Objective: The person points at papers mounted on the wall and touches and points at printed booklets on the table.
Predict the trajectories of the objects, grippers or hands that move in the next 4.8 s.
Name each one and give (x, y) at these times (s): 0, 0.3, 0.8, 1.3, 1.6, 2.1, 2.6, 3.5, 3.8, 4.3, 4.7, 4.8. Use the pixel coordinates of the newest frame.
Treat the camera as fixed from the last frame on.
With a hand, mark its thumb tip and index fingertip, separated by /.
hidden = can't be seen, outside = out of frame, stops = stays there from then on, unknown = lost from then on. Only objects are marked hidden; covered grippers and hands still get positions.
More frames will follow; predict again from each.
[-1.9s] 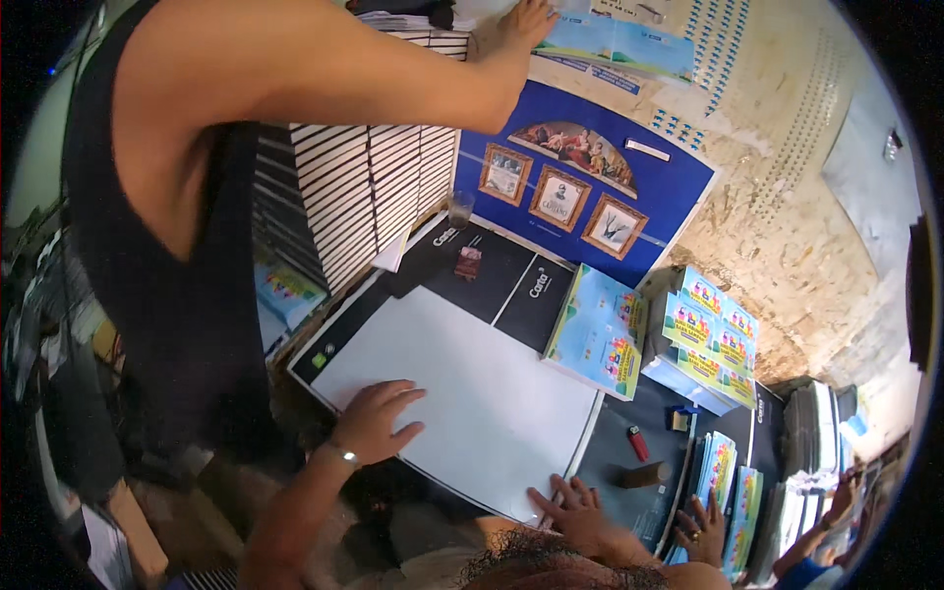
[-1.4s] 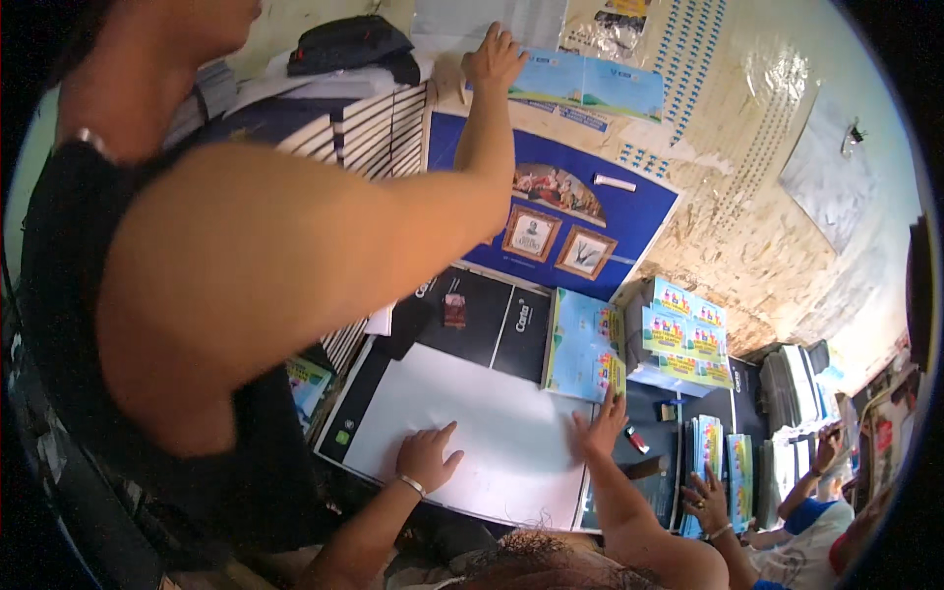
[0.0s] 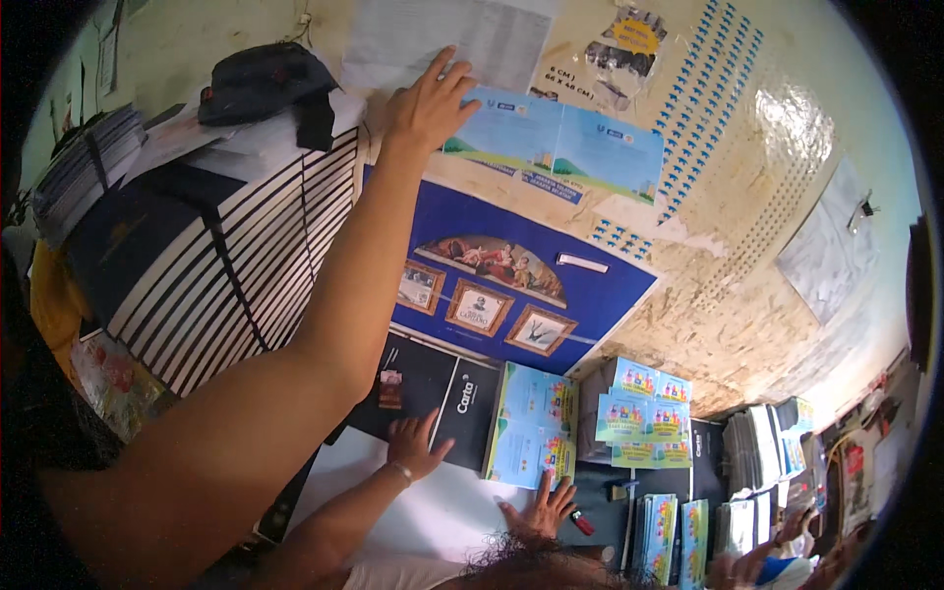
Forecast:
left hand: (449, 449)/(438, 414) (572, 251)/(554, 189) (563, 140)/(527, 82) (553, 142)/(524, 85) (557, 128)/(525, 75) (541, 59)/(469, 14) (541, 68)/(471, 12) (527, 109)/(461, 11) (514, 101)/(465, 14) (517, 105)/(462, 10) (525, 108)/(467, 14) (529, 107)/(471, 12)

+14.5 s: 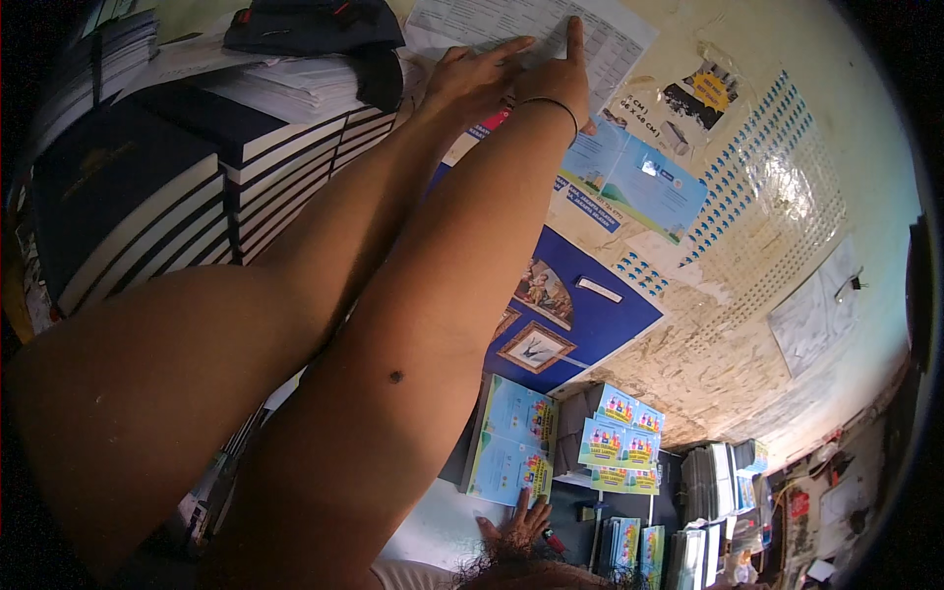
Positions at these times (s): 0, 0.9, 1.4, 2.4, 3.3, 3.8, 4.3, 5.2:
left hand: (584, 122)/(564, 29) (572, 118)/(548, 32) (579, 128)/(533, 34) (421, 539)/(437, 495) (334, 462)/(340, 418) (331, 462)/(339, 426) stops

